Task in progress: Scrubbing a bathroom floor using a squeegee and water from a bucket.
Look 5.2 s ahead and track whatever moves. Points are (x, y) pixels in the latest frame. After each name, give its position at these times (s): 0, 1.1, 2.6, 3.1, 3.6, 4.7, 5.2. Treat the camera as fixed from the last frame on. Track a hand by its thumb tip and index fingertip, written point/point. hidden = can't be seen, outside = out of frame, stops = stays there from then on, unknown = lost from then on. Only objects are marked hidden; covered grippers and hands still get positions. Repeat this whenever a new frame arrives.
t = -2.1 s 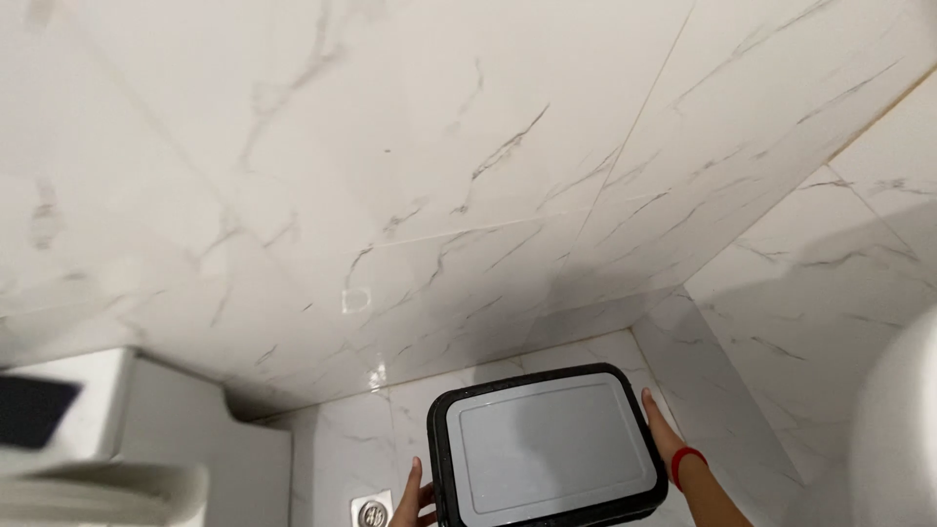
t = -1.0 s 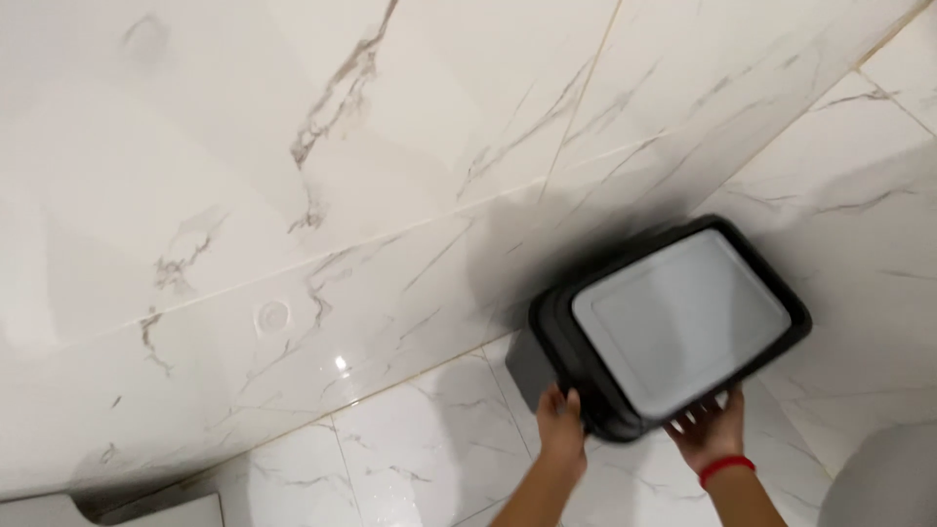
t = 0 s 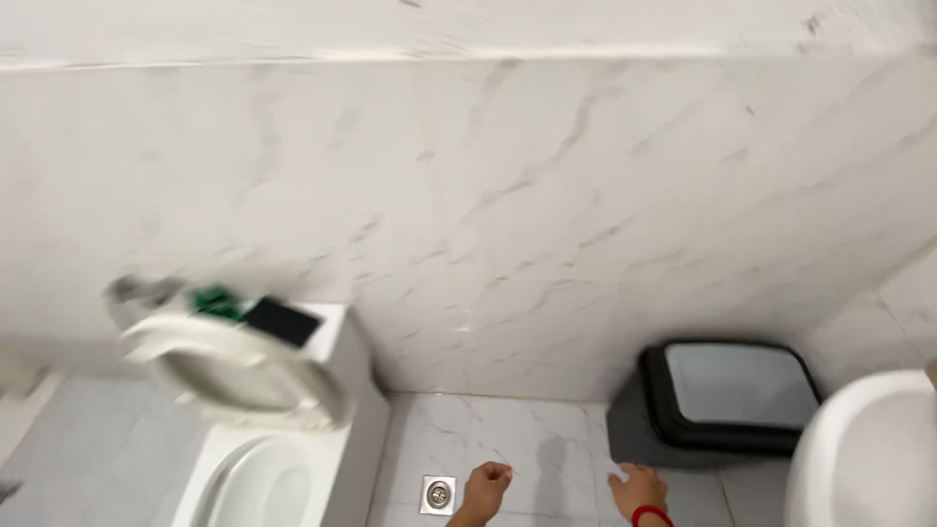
left hand: (509, 476)/(507, 475) outside unknown
right hand: (610, 478)/(622, 471) outside outside outside outside outside outside

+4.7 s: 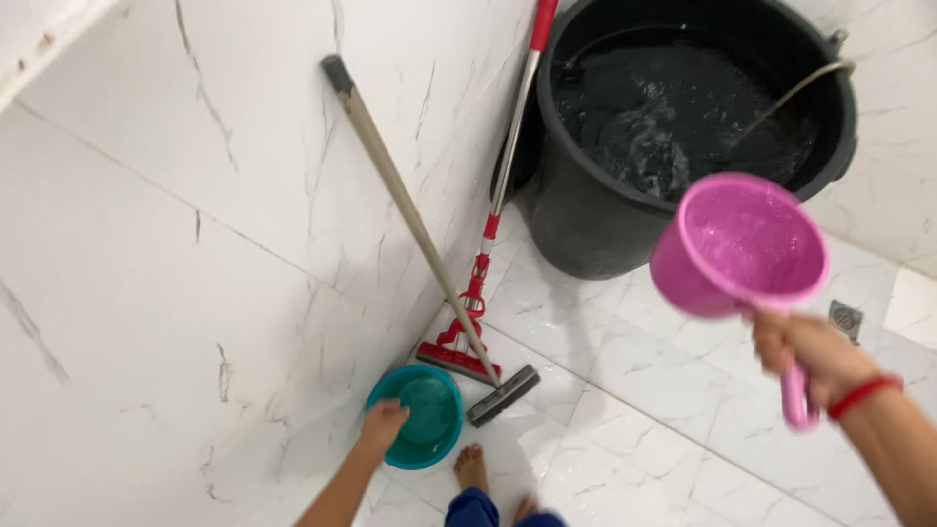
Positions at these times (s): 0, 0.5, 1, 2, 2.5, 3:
small teal bucket: (416, 417) (416, 417) (414, 412) (650, 429) (789, 336) (685, 391)
pink water dipper: (742, 252) (608, 444) (564, 481) (825, 498) outside outside
left hand: (408, 409)/(398, 404) (396, 470)/(378, 469) (384, 446)/(379, 441) (645, 407)/(652, 400) (734, 382)/(730, 386) (682, 375)/(689, 377)
right hand: (758, 315)/(747, 323) (608, 510)/(612, 513) outside outside outside outside

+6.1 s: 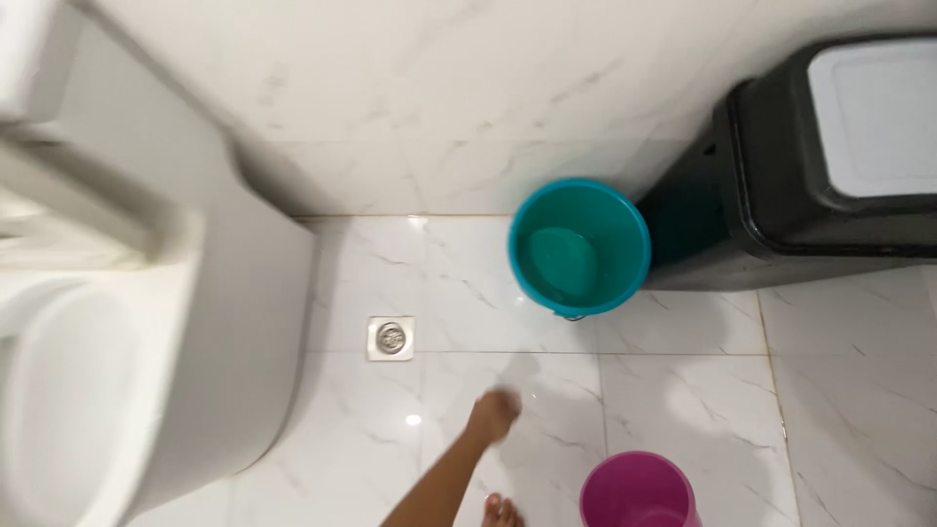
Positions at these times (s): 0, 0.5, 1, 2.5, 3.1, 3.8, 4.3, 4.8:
left hand: (518, 406)/(514, 399) outside outside unknown

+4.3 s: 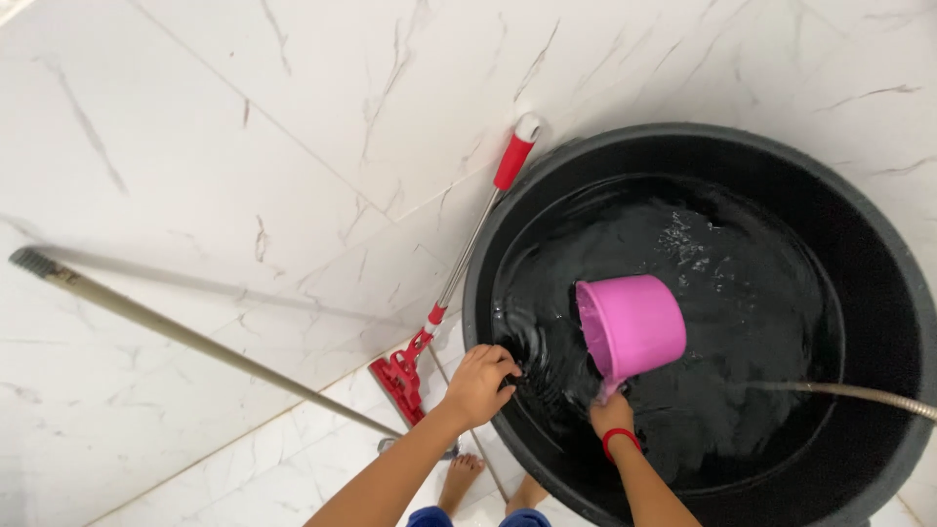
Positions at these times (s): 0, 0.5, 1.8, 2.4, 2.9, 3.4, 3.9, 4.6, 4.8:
pink water dipper: (630, 326) (622, 344) outside outside outside outside outside (566, 454) (531, 444)
gray long-handled squeegee brush: (220, 353) (220, 353) (220, 353) (220, 353) (220, 353) (220, 353) (220, 353) (246, 360) (247, 404)
left hand: (508, 390)/(513, 376) (488, 380)/(498, 372) outside outside outside outside (364, 487)/(373, 476) (292, 340)/(308, 336) (301, 385)/(313, 388)
right hand: (593, 399)/(599, 401) (605, 388)/(606, 392) outside outside outside outside outside (451, 505)/(477, 484) (414, 472)/(494, 462)

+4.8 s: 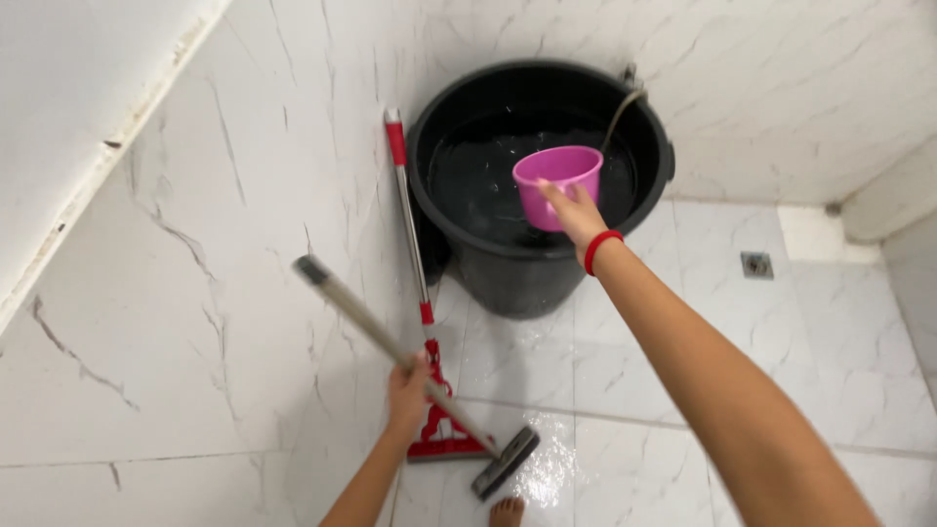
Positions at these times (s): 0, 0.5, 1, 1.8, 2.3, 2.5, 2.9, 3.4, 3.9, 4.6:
gray long-handled squeegee brush: (408, 367) (551, 387) outside outside outside outside outside outside outside outside
left hand: (418, 356)/(424, 364) (579, 426)/(572, 454) outside outside outside outside outside outside outside outside
right hand: (538, 189)/(556, 183) (578, 387)/(592, 399) outside outside outside outside unknown

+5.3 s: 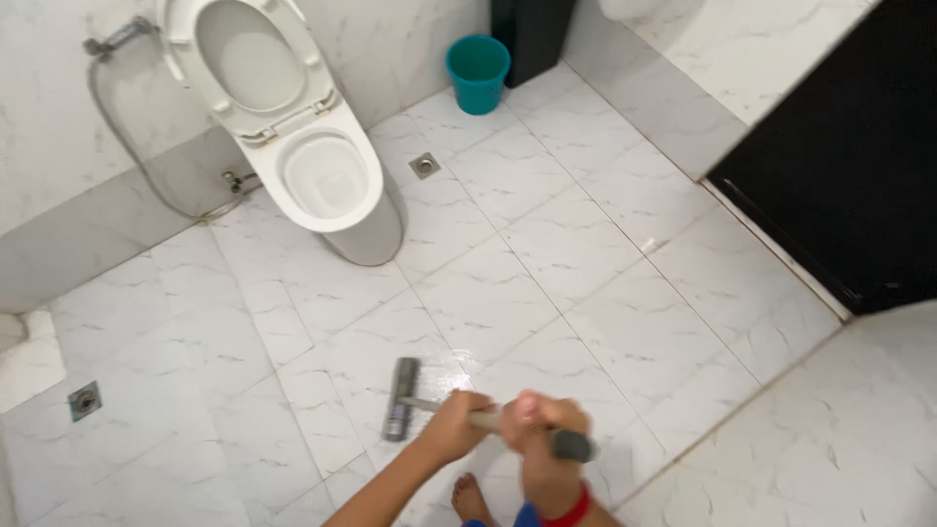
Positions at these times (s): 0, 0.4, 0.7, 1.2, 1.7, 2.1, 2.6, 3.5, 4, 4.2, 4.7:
gray long-handled squeegee brush: (480, 420) (422, 361) (719, 177) (623, 165) (384, 242) outside (468, 41) (315, 150) (284, 174) (299, 172) (322, 143)
left hand: (491, 423)/(483, 425) (428, 365)/(422, 367) (688, 217)/(679, 226) (616, 202)/(607, 210) (390, 265)/(385, 272) (546, 33)/(543, 48) (487, 83)/(483, 96) (339, 159)/(340, 168) (315, 190)/(315, 202) (326, 183)/(326, 193) (344, 162)/(341, 176)
right hand: (521, 398)/(517, 428) (471, 328)/(476, 352) (805, 50)/(810, 113) (663, 55)/(669, 105) (415, 197)/(416, 205) outside outside (302, 79)/(329, 117) (268, 117)/(292, 146) (294, 113)/(318, 142) (311, 64)/(335, 95)

